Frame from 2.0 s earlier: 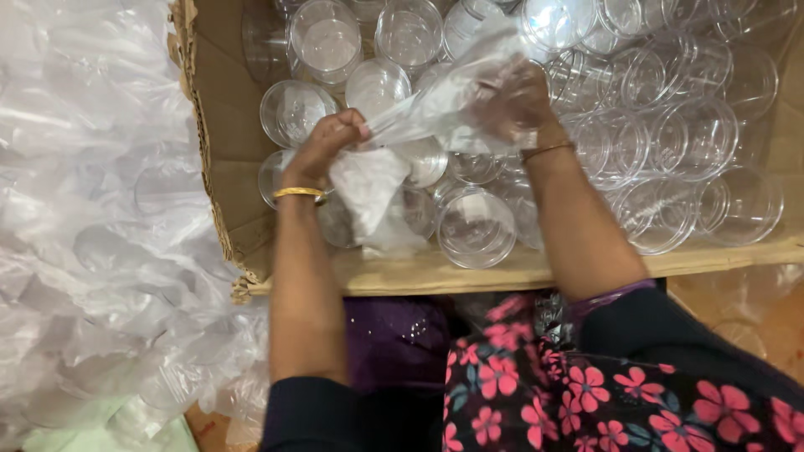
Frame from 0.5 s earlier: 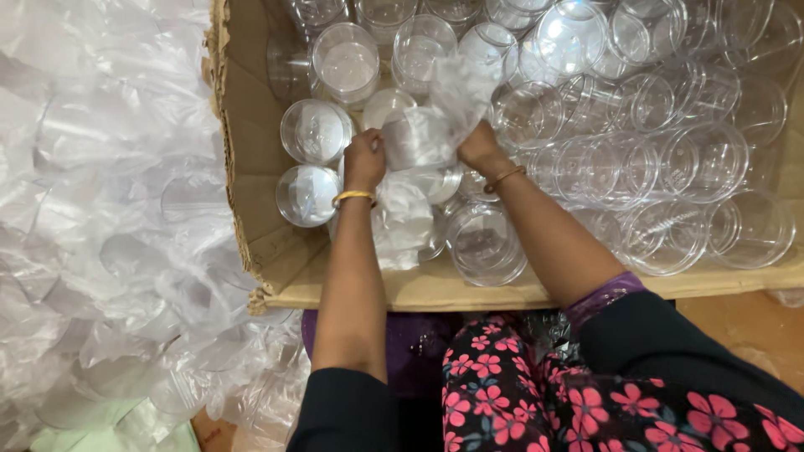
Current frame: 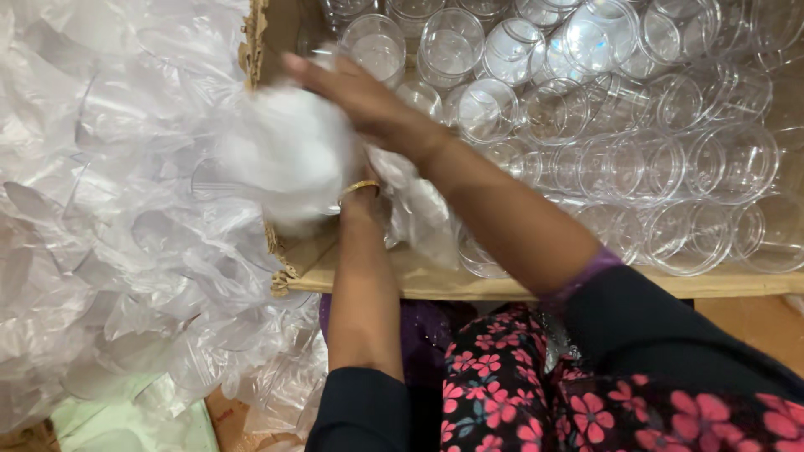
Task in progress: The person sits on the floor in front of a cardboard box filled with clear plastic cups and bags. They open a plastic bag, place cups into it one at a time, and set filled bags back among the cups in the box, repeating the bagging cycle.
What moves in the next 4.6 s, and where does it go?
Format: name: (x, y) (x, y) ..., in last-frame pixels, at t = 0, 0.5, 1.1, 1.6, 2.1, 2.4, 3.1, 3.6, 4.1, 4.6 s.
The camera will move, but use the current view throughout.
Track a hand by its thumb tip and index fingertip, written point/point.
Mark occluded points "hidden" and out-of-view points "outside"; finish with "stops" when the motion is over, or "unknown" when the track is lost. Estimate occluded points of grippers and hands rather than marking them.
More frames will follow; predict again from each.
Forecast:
bunch of thin plastic bags: (421, 213) (437, 196) (443, 228) (444, 203) (453, 190) (436, 200) (431, 205) (438, 208) (456, 223) (451, 225)
thin clear plastic bag: hidden hidden (461, 175) (486, 143) (499, 102) (517, 117) (504, 138) (495, 98) (513, 101) (487, 156)
clear plastic cup: hidden hidden hidden hidden hidden (476, 105) (475, 127) (463, 123) (479, 147) (476, 159)
left hand: (374, 104)/(385, 92) (393, 94)/(425, 104) (428, 105)/(434, 130) (467, 79)/(459, 85) (459, 82)/(456, 66) (443, 117)/(447, 81) (432, 108)/(441, 88) (431, 109)/(433, 108) (443, 131)/(443, 131) (442, 131)/(442, 132)
right hand: (285, 56)/(293, 85) (422, 127)/(420, 104) (480, 115)/(469, 132) (535, 60)/(533, 67) (532, 76)/(524, 62) (518, 109)/(512, 86) (508, 114)/(503, 90) (492, 122)/(497, 113) (519, 105)/(513, 104) (502, 115)/(498, 122)

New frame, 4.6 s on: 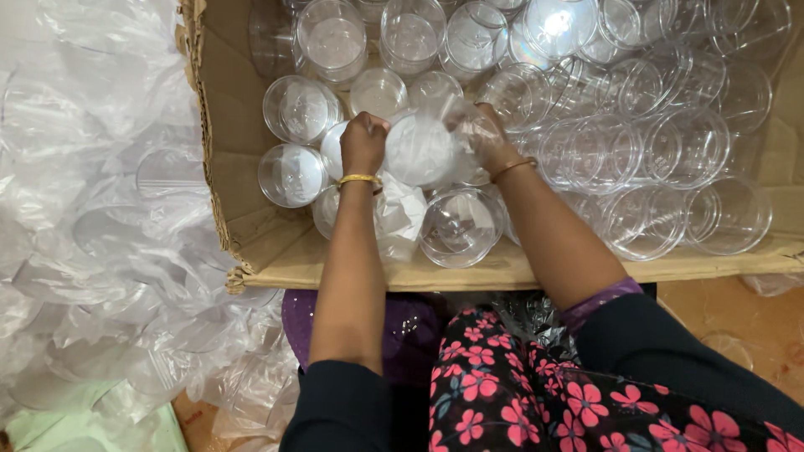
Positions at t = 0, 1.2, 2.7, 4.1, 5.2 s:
bunch of thin plastic bags: (397, 216) (390, 190) (405, 229) (349, 228) hidden
thin clear plastic bag: hidden hidden (415, 173) (354, 169) (359, 194)
clear plastic cup: hidden hidden hidden (350, 156) (359, 181)
left hand: (383, 119)/(384, 120) (358, 90)/(369, 90) (398, 107)/(413, 113) (310, 139)/(305, 138) (364, 111)/(368, 108)

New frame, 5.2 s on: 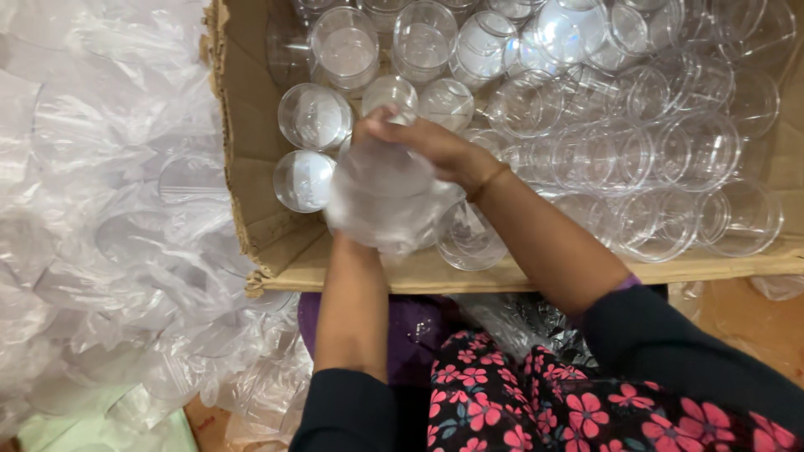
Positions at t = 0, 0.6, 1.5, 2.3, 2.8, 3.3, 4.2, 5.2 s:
bunch of thin plastic bags: hidden (347, 208) (399, 203) (425, 245) (421, 215) (418, 236) (418, 238) (392, 216)
thin clear plastic bag: hidden hidden hidden hidden hidden (472, 205) (489, 182) (434, 123)
clear plastic cup: hidden hidden hidden hidden (374, 163) (374, 163) (374, 163) (397, 132)
left hand: (388, 114)/(391, 111) (313, 158)/(302, 147) (410, 149)/(390, 133) (432, 168)/(439, 157) (435, 165)/(445, 166) (433, 149)/(443, 141) (425, 146)/(425, 155) (360, 132)/(369, 105)
right hand: (378, 114)/(364, 126) (390, 138)/(382, 104) (735, 293)/(741, 287) outside (457, 236)/(454, 215) (456, 156)/(463, 157) (560, 107)/(550, 128) (434, 111)/(429, 89)

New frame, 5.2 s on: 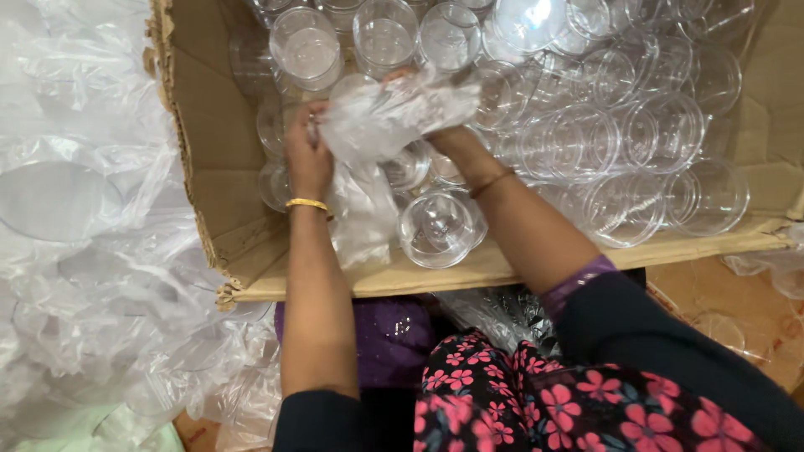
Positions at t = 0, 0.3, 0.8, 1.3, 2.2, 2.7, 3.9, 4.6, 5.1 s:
bunch of thin plastic bags: (362, 211) (359, 213) (358, 211) (358, 208) (368, 232) (379, 226) (347, 228) (347, 221) hidden
thin clear plastic bag: (396, 113) (362, 82) (367, 198) hidden hidden hidden hidden hidden hidden
clear plastic cup: (356, 126) (345, 123) (365, 177) hidden hidden hidden hidden hidden hidden
thin clear plastic bag: hidden hidden hidden hidden (380, 169) (399, 175) (341, 169) (348, 140) (341, 216)
clear plastic cup: hidden hidden hidden hidden hidden (321, 153) (336, 145) (341, 109) (340, 200)
left hand: (321, 127)/(327, 100) (309, 131)/(302, 117) (338, 113)/(343, 115) (332, 133)/(334, 132) (322, 118)/(332, 133) (353, 149)/(351, 134) (286, 115)/(294, 113) (283, 106)/(290, 114) (312, 110)/(318, 115)
right hand: (395, 100)/(388, 78) (366, 102)/(362, 87) (364, 105)/(342, 131) (194, 49)/(179, 15) (417, 84)/(421, 109) (414, 114)/(405, 111) (350, 102)/(347, 100) (375, 81)/(375, 80) (368, 100)/(343, 135)

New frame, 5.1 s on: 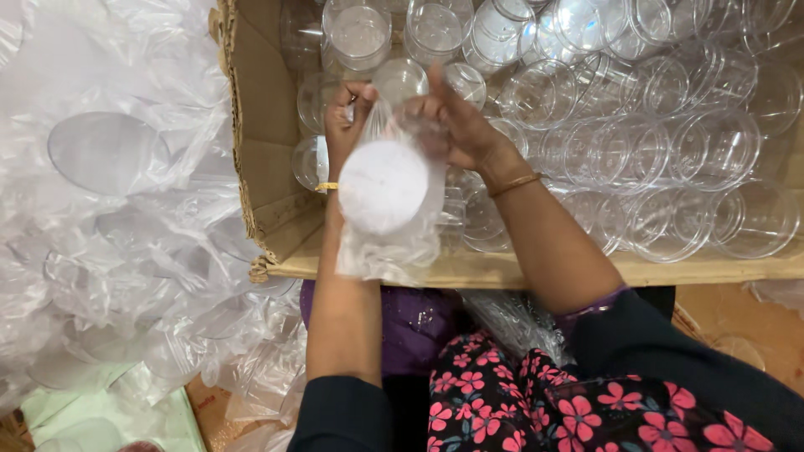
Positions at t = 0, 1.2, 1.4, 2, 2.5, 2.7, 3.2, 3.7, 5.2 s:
bunch of thin plastic bags: hidden (402, 199) (400, 218) (372, 217) (385, 198) (386, 204) (387, 224) (388, 177) (390, 219)
thin clear plastic bag: hidden (408, 155) (406, 167) (392, 167) (409, 79) (403, 118) (384, 155) hidden hidden
clear plastic cup: hidden hidden hidden (371, 138) (397, 115) (399, 126) (384, 143) hidden hidden
left hand: (372, 91)/(376, 96) (378, 101)/(390, 110) (362, 104)/(373, 109) (343, 132)/(341, 131) (367, 96)/(374, 78) (371, 105)/(375, 92) (376, 87)/(379, 88) (351, 77)/(380, 80) (387, 102)/(388, 112)
right hand: (432, 86)/(399, 119) (421, 106)/(413, 109) (443, 102)/(434, 113) (408, 110)/(405, 112) (427, 82)/(422, 62) (422, 81)/(416, 67) (356, 65)/(346, 90) (354, 31)/(348, 11) (514, 59)/(499, 76)

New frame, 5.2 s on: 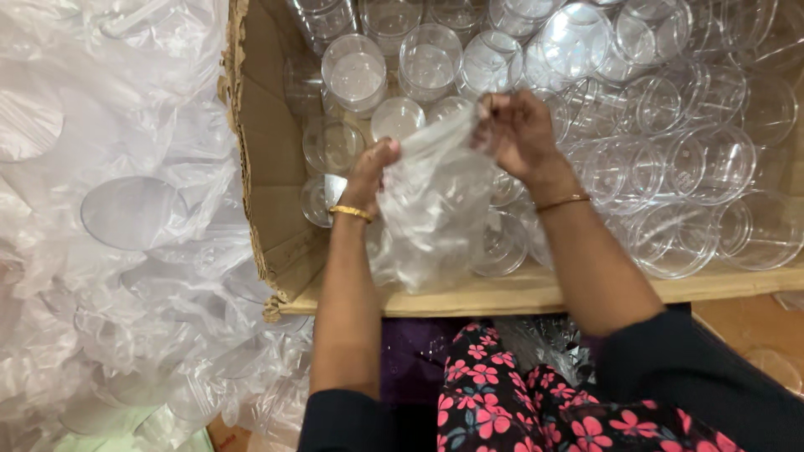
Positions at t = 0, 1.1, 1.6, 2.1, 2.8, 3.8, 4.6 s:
bunch of thin plastic bags: (402, 251) (394, 235) (328, 219) (333, 224) (390, 196) (402, 233) (376, 223)
thin clear plastic bag: (437, 195) (431, 183) (416, 182) (411, 190) hidden hidden hidden
clear plastic cup: hidden (426, 136) (400, 133) (411, 167) hidden hidden hidden
thin clear plastic bag: hidden hidden hidden hidden hidden (419, 197) (442, 186)
left hand: (392, 141)/(393, 149) (394, 123)/(403, 132) (371, 109)/(379, 110) (384, 111)/(392, 117) (354, 99)/(388, 104) (395, 117)/(404, 117) (393, 134)/(388, 146)
right hand: (510, 96)/(497, 112) (461, 110)/(455, 102) (412, 93)/(408, 97) (407, 113)/(396, 132) (386, 131)/(394, 106) (415, 141)/(414, 142) (468, 101)/(463, 104)

